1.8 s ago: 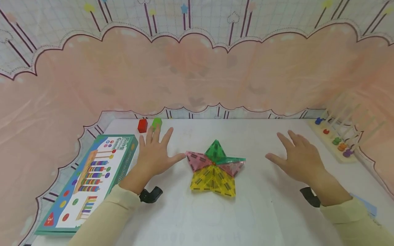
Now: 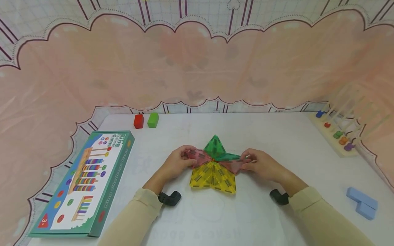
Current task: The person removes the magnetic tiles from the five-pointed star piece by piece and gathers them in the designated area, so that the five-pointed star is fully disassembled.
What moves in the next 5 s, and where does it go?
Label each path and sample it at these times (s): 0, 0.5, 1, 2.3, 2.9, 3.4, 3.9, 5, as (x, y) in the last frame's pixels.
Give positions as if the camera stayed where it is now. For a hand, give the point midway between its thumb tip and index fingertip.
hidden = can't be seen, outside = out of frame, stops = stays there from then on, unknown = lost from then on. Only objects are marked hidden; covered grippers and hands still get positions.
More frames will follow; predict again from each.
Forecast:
pink triangular tile: (233, 166) (273, 159) (286, 150) (295, 141) stops
right hand: (237, 163) (273, 147) (278, 141) (287, 142) (229, 158) (221, 158) (219, 156) (223, 156)

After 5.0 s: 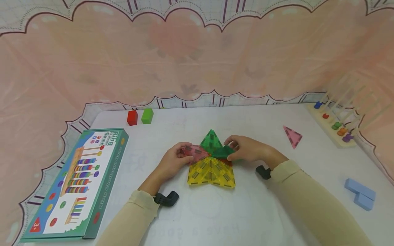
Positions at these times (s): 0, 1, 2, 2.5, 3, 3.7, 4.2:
dark green triangular tile: (223, 152) (230, 154) (276, 139) (275, 139) (277, 136) stops
right hand: (220, 152) (231, 149) (270, 133) (270, 136) (273, 129) (234, 160) (220, 165)

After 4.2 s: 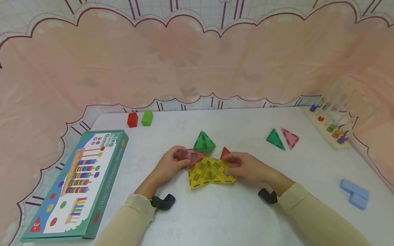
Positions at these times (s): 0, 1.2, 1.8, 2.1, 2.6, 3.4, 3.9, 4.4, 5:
yellow triangular tile: (223, 169) (241, 177) (300, 168) (307, 165) (308, 163) (310, 160) stops
yellow triangular tile: (217, 176) (217, 176) (217, 176) (217, 176) (217, 176) (217, 177) (221, 191) (267, 182) (287, 167)
right hand: (219, 166) (239, 175) (296, 167) (302, 163) (270, 160) (214, 177) (219, 186) (265, 177) (284, 168)

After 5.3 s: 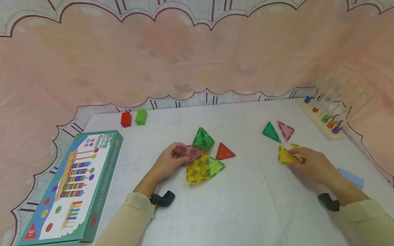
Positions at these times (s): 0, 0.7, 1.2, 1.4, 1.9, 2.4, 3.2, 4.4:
yellow triangular tile: (202, 174) (202, 174) (202, 174) (202, 174) (202, 174) (205, 177) (213, 177) (214, 175)
yellow triangular tile: (194, 168) (194, 168) (194, 168) (194, 168) (194, 168) (197, 173) (204, 176) (206, 176)
pink triangular tile: (193, 155) (192, 155) (193, 156) (193, 156) (193, 156) (191, 162) (193, 169) (195, 169)
pink triangular tile: (192, 148) (192, 148) (192, 149) (192, 149) (192, 149) (190, 155) (191, 162) (191, 162)
dark green triangular tile: (199, 140) (199, 140) (199, 140) (199, 140) (199, 140) (195, 144) (191, 149) (191, 149)
dark green triangular tile: (207, 139) (207, 139) (207, 139) (207, 139) (207, 139) (202, 141) (199, 145) (198, 145)
red triangular tile: (224, 152) (224, 152) (224, 152) (223, 153) (215, 154) (215, 154) (214, 152) (211, 149)
left hand: (184, 153) (184, 153) (184, 153) (184, 153) (184, 153) (183, 159) (183, 167) (185, 167)
right hand: (282, 159) (271, 157) (226, 167) (225, 161) (219, 165) (220, 166) (217, 173) (213, 172)

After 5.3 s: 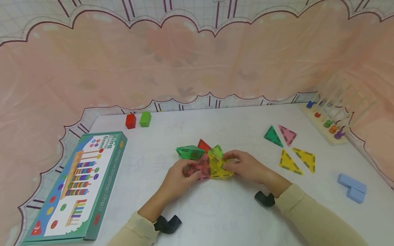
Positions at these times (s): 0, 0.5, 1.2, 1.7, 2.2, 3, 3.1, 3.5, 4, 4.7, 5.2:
yellow triangular tile: (222, 166) (223, 167) (257, 160) (261, 152) (269, 151) stops
yellow triangular tile: (216, 172) (218, 172) (218, 172) (218, 172) (218, 172) (216, 171) (216, 171) (226, 185) (246, 186) (254, 168) (258, 163)
lime green triangular tile: (217, 151) (219, 154) (219, 154) (219, 154) (219, 154) (219, 154) (219, 154) (220, 155) (225, 157) (222, 154) (222, 154)
lime green triangular tile: hidden hidden hidden hidden hidden hidden hidden (218, 167) (232, 167) (225, 167) (225, 167)
right hand: (218, 162) (221, 166) (252, 160) (256, 152) (238, 162) (215, 175) (213, 175) (221, 182) (240, 184) (253, 168) (259, 165)

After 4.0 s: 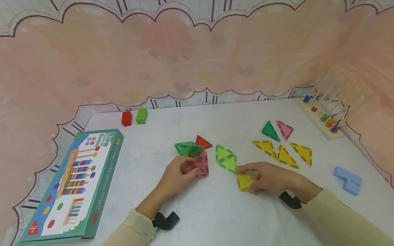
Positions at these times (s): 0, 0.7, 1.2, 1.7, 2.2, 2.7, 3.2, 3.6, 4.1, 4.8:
yellow triangular tile: (244, 182) (252, 164) (255, 159) stops
pink triangular tile: (197, 161) (197, 162) (197, 162) (197, 162) (197, 162) (197, 165) (194, 167) (194, 167) (197, 169) (203, 172)
dark green triangular tile: (188, 151) (188, 151) (188, 151) (188, 151) (188, 151) (188, 154) (189, 155) (189, 156) (186, 163) (189, 168)
dark green triangular tile: (190, 144) (190, 144) (190, 144) (190, 144) (190, 144) (191, 147) (190, 148) (190, 148) (186, 155) (185, 161)
red triangular tile: (203, 142) (203, 142) (203, 142) (203, 142) (203, 142) (202, 142) (202, 143) (201, 143) (192, 147) (189, 151)
lime green triangular tile: (222, 153) (220, 151) (220, 151) (220, 151) (215, 151) (212, 151) (213, 151) (213, 151) (211, 151) (211, 149)
lime green triangular tile: (229, 163) (223, 163) (223, 163) (223, 163) (215, 164) (214, 163) (213, 165) (215, 163) (217, 160) (219, 154)
left hand: (193, 166) (193, 165) (193, 166) (192, 166) (193, 167) (194, 169) (179, 148) (182, 150) (177, 159) (180, 166)
right hand: (238, 180) (251, 164) (256, 161) (231, 162) (216, 161) (215, 160) (206, 175) (196, 193) (204, 180) (203, 166)

